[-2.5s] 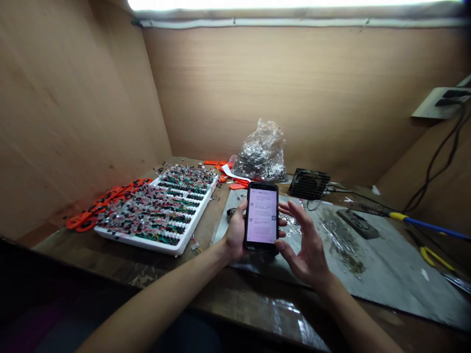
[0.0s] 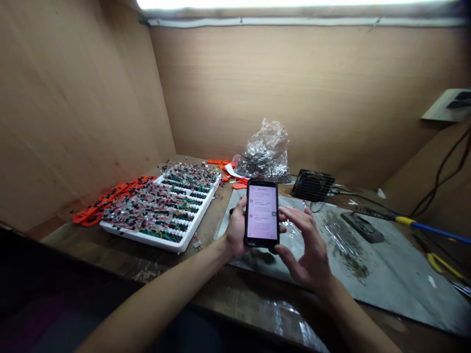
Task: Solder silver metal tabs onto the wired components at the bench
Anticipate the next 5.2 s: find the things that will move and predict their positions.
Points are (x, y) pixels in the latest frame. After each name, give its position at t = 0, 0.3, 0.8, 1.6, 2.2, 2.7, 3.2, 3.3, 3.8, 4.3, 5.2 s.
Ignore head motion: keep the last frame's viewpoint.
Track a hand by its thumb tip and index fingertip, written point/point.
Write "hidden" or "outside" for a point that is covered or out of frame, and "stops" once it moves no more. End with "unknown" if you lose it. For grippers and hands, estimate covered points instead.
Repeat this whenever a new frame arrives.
right hand: (276, 246)/(286, 216) (261, 269)/(259, 253) (264, 263)/(263, 249) (264, 259)/(262, 239) (270, 255)/(267, 240) (270, 253)/(269, 233) (263, 264)/(260, 239) (261, 266)/(256, 240) (256, 268)/(252, 235) (272, 254)/(268, 242) (279, 243)/(275, 235)

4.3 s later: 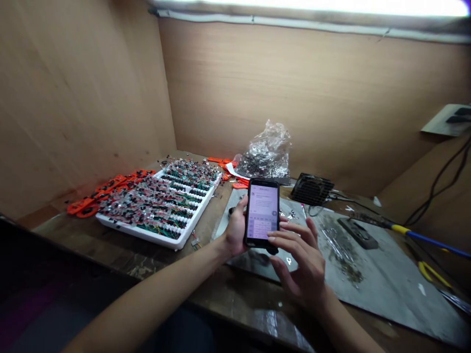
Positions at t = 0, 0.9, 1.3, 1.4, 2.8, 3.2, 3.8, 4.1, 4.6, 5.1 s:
right hand: (272, 255)/(269, 243) (279, 245)/(276, 236) (278, 245)/(275, 236) (278, 245)/(274, 236) (261, 265)/(257, 241) (261, 265)/(258, 240) (274, 251)/(270, 245) (262, 263)/(259, 240) (276, 257)/(269, 250) (269, 260)/(263, 248)

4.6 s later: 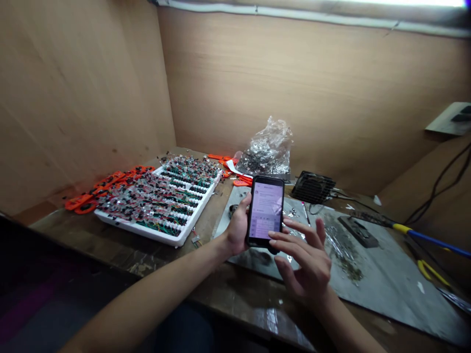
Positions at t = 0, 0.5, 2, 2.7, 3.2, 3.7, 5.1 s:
left hand: (253, 194)/(278, 199) (252, 194)/(278, 199) (252, 194)/(281, 202) (253, 195)/(281, 204) (252, 196)/(280, 200) (258, 196)/(286, 207) (256, 195)/(281, 202)
right hand: (277, 255)/(271, 248) (270, 258)/(264, 246) (269, 261)/(263, 242) (273, 257)/(267, 244) (279, 246)/(273, 239) (260, 263)/(257, 238) (267, 262)/(263, 240)

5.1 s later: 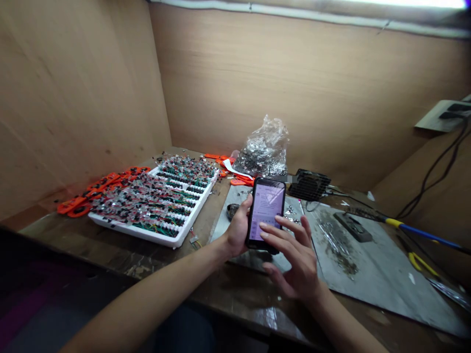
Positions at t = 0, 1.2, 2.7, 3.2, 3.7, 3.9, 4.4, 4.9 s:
right hand: (266, 260)/(261, 238) (259, 260)/(256, 236) (278, 247)/(272, 239) (272, 256)/(265, 243) (266, 260)/(261, 239) (278, 253)/(271, 245) (277, 250)/(270, 241) (261, 262)/(257, 237)

